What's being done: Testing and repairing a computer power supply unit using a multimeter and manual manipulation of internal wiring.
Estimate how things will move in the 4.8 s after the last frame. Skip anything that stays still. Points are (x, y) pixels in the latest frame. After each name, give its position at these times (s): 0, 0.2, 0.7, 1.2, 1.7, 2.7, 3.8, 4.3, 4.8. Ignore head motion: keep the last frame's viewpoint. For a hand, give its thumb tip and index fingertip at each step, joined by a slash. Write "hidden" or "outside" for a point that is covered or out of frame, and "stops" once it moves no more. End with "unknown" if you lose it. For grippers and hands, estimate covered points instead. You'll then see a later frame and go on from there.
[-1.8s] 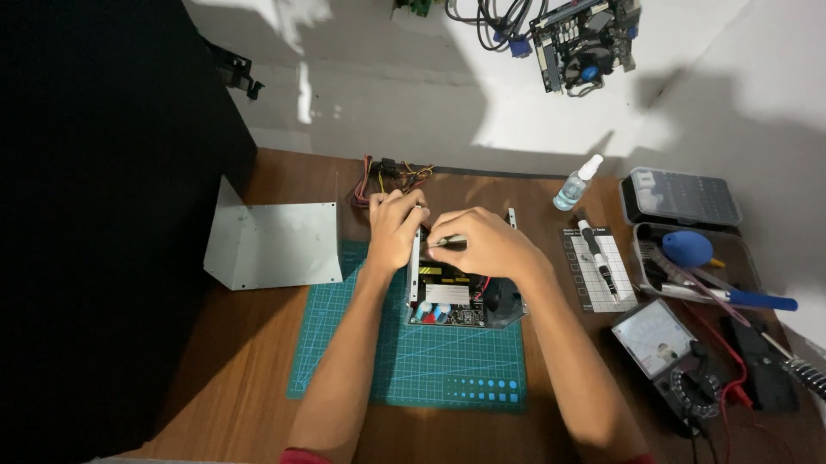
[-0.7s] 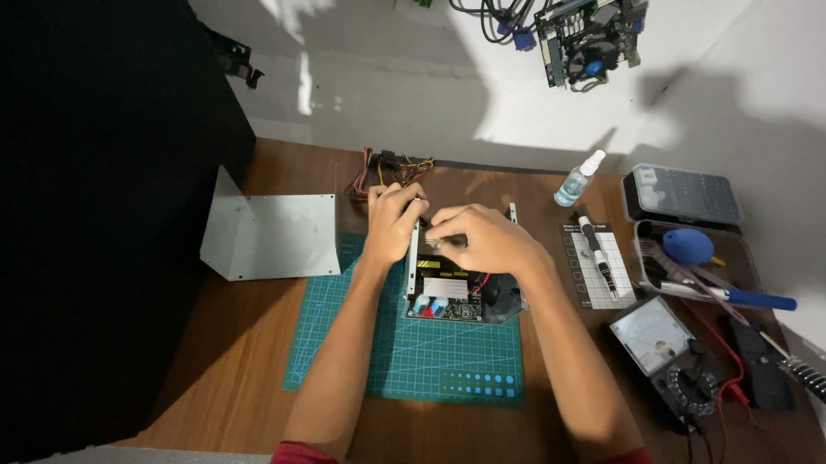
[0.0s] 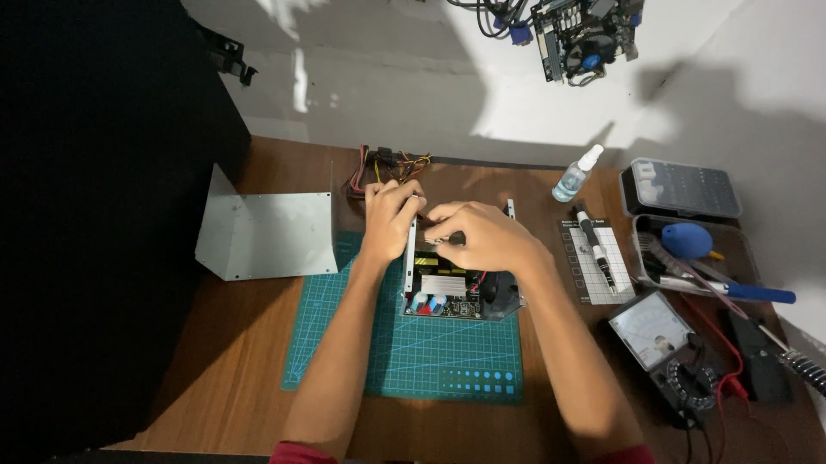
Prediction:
right hand: (443, 243)/(429, 244) (443, 241)/(431, 244) (444, 232)/(443, 241) (430, 217)/(451, 242) (423, 226)/(457, 246) (430, 224)/(457, 249) (466, 243)/(479, 262) (447, 250)/(444, 247) (451, 252)/(462, 261)

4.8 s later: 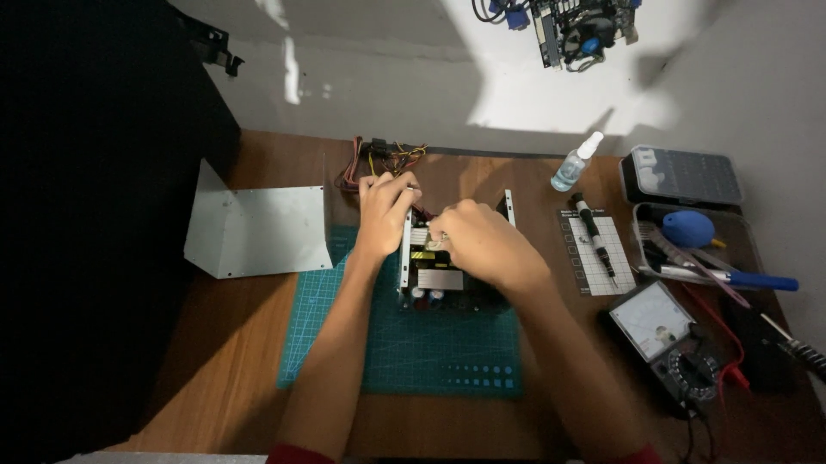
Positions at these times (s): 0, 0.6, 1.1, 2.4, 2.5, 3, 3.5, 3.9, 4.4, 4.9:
right hand: (448, 244)/(459, 254) (448, 245)/(445, 245) (447, 247)/(444, 245) (445, 232)/(464, 246) (430, 231)/(443, 248) (443, 231)/(454, 242) (439, 231)/(454, 242) (439, 230)/(461, 243) (435, 241)/(451, 250) (434, 239)/(448, 248)

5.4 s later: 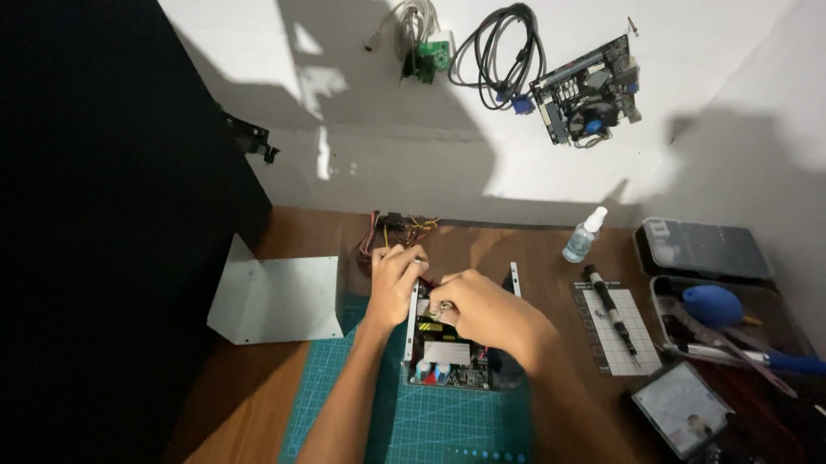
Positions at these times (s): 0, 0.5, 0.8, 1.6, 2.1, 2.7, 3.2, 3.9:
pale yellow-green cleaning cloth: (441, 308) (436, 307) (446, 313) (440, 297) (499, 282) (686, 314) (704, 327) (704, 327)
left hand: (424, 258)/(424, 279) (426, 258)/(422, 274) (426, 260)/(421, 278) (429, 263)/(433, 255) (447, 266)/(460, 269) (637, 381)/(645, 375) (708, 433)/(712, 420) outside/(747, 444)
right hand: (442, 312)/(462, 321) (439, 307)/(459, 318) (446, 312)/(453, 317) (452, 304)/(430, 284) (497, 293)/(500, 287) (690, 316)/(700, 315) (732, 366)/(735, 366) (762, 414)/(760, 401)

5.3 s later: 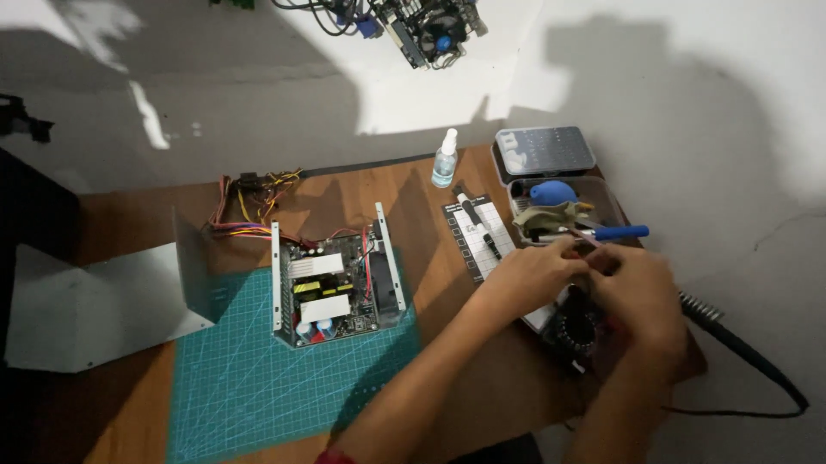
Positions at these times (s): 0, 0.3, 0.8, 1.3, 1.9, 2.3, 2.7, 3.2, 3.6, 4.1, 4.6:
red multimeter probe: (596, 264) (577, 238) (431, 194) (350, 231) (363, 202) (374, 193) (372, 208) (374, 216) stops
black multimeter probe: (580, 254) (552, 243) (372, 184) (269, 256) (282, 220) (298, 216) (302, 228) (307, 228) (309, 226) stops
left hand: (560, 273)/(584, 270) (547, 271)/(560, 269) (375, 221)/(351, 233) (278, 258)/(289, 245) (299, 229)/(308, 231) (311, 218)/(318, 231) (309, 217)/(305, 235) (308, 216)/(304, 236) (312, 212)/(314, 231) (312, 214)/(320, 226) (312, 213)/(324, 223)
right hand: (579, 268)/(583, 268) (568, 250)/(573, 240) (428, 204)/(419, 190) (342, 239)/(328, 236) (365, 211)/(362, 198) (375, 193)/(369, 191) (374, 206)/(372, 201) (368, 215)/(366, 209) stops

